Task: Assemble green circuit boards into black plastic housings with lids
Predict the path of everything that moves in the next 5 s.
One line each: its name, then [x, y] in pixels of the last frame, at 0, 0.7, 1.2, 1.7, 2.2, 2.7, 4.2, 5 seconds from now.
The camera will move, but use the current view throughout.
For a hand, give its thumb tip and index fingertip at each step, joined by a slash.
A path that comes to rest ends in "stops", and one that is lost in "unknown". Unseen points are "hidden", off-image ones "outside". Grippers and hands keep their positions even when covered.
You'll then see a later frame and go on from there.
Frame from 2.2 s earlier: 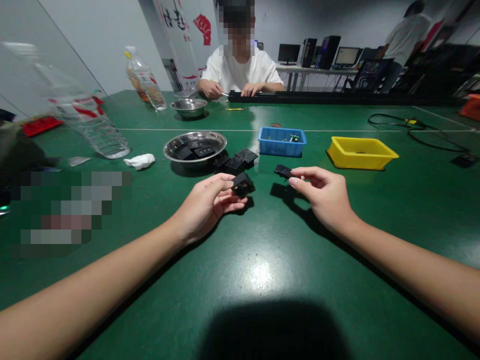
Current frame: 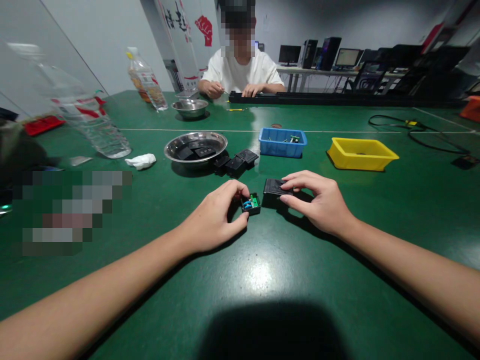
black housing with green circuit board: [251, 204] [261, 216] [261, 218] [252, 204] [255, 207] [256, 207] [263, 205] [260, 206]
black plastic lid: [277, 188] [265, 212] [266, 212] [280, 184] [280, 184] [280, 184] [270, 201] [267, 205]
left hand: [248, 213]/[250, 201] [261, 230]/[263, 216] [261, 231]/[259, 216] [253, 214]/[253, 201] [252, 216]/[253, 210] [249, 215]/[253, 210] [263, 223]/[255, 198] [263, 223]/[255, 190]
right hand: [281, 198]/[280, 193] [274, 228]/[271, 219] [273, 227]/[270, 224] [281, 195]/[285, 192] [280, 195]/[285, 192] [280, 196]/[285, 192] [274, 214]/[278, 207] [269, 221]/[272, 214]

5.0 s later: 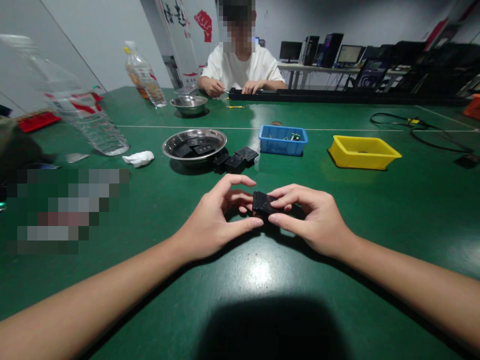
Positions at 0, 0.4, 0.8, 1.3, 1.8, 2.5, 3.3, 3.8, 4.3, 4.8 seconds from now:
black housing with green circuit board: [260, 205] [263, 204] [268, 211] [266, 205] [264, 206] [263, 208] [261, 214] [261, 216] [263, 208] [264, 209]
black plastic lid: [267, 204] [268, 205] [270, 212] [266, 212] [265, 213] [264, 214] [262, 220] [262, 223] [263, 209] [265, 213]
left hand: [263, 223]/[255, 189] [263, 221]/[260, 188] [261, 227]/[265, 190] [265, 221]/[265, 203] [263, 219]/[262, 207] [262, 219]/[263, 209] [261, 223]/[259, 221] [262, 221]/[257, 225] [263, 220]/[260, 226] [264, 223]/[256, 228]
right hand: [269, 221]/[273, 214] [273, 209]/[272, 189] [270, 221]/[266, 198] [267, 227]/[263, 201] [267, 225]/[263, 203] [268, 225]/[262, 205] [267, 226]/[260, 218] [266, 221]/[261, 219] [268, 224]/[262, 199] [268, 231]/[262, 204]

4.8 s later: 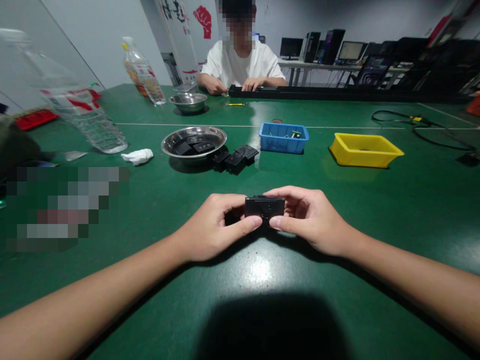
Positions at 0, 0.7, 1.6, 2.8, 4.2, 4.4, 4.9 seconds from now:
black housing with green circuit board: [264, 206] [261, 215] [264, 217] [259, 231] [264, 213] stops
black plastic lid: [265, 210] [262, 220] [264, 223] [261, 238] [267, 223] [264, 223] [264, 215]
left hand: [264, 220]/[256, 225] [262, 227]/[260, 224] [266, 232]/[254, 237] [267, 249]/[250, 246] [264, 232]/[263, 209] [263, 232]/[261, 212] [261, 226]/[260, 223]
right hand: [268, 229]/[262, 201] [267, 229]/[260, 216] [269, 219]/[262, 214] [268, 249]/[262, 227] [273, 229]/[282, 220] [271, 233]/[282, 222] [268, 235]/[263, 199]

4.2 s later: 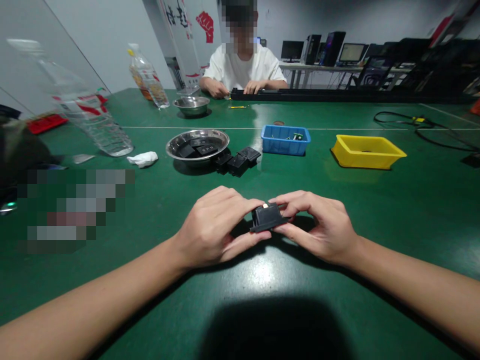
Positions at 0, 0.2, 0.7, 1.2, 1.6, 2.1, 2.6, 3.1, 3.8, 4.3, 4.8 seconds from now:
left hand: [267, 234]/[267, 211] [266, 234]/[265, 214] [264, 228]/[263, 225] [265, 232]/[257, 228] [264, 234]/[254, 232] [263, 233]/[256, 235] [266, 237]/[259, 234] [265, 236]/[258, 235] [264, 234]/[257, 233] [263, 234]/[256, 235] [255, 216]/[250, 218]
right hand: [276, 231]/[285, 222] [274, 235]/[285, 224] [271, 237]/[266, 201] [270, 242]/[267, 212] [270, 242]/[263, 215] [270, 242]/[264, 221] [271, 236]/[263, 210] [270, 240]/[263, 212] [272, 237]/[266, 222] [272, 239]/[266, 222] [274, 228]/[269, 212]

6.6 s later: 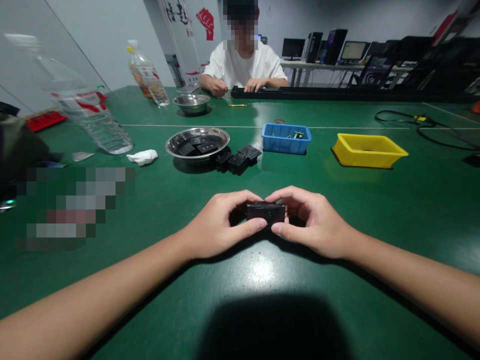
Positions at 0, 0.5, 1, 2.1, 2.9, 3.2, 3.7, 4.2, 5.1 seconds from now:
black housing with green circuit board: [265, 213] [265, 206] [260, 206] [253, 165] [249, 161] stops
black plastic lid: [265, 216] [265, 212] [261, 205] [254, 164] [249, 159] stops
steel bowl of black housings: [198, 145] [198, 145] [198, 145] [195, 143] [188, 140] [193, 139] [250, 163] [250, 162] [182, 131]
empty black plastic housing: hidden hidden hidden hidden hidden hidden [259, 159] [268, 161] [262, 216]
left hand: [267, 222]/[265, 210] [265, 217]/[263, 213] [260, 205]/[261, 197] [198, 166]/[193, 161] [190, 164]/[184, 162] [183, 168]/[184, 165] [212, 188]/[222, 188] [211, 190]/[222, 187] [175, 163]/[175, 159]
right hand: [271, 232]/[265, 206] [268, 227]/[263, 205] [263, 223]/[260, 197] [263, 183]/[257, 161] [260, 185]/[253, 161] [268, 173]/[260, 160] [252, 185]/[246, 162] [274, 175]/[250, 143] [268, 228]/[266, 207]

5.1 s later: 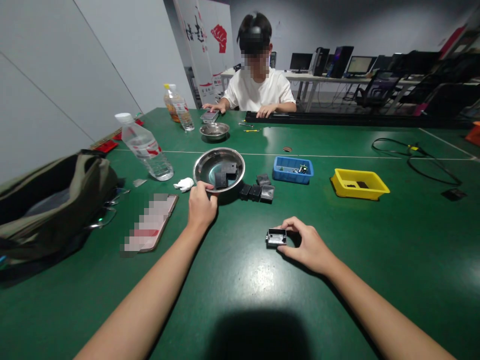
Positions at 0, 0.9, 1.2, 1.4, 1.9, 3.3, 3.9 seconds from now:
blue plastic bin: [293, 170] [293, 170] [293, 170] [293, 170] [302, 175] [287, 208] [309, 182]
small green circuit board: hidden hidden hidden hidden hidden [278, 220] [268, 211]
left hand: [212, 194]/[212, 190] [236, 203]/[235, 199] [267, 231]/[264, 232] [262, 223]/[259, 229] [256, 214]/[253, 221] [277, 235]/[278, 225] [269, 216]/[262, 219]
right hand: [281, 248]/[280, 233] [278, 247]/[278, 234] [288, 225]/[285, 214] [300, 200]/[301, 184] [308, 188]/[310, 188] [307, 227]/[303, 226] [318, 196]/[321, 196]

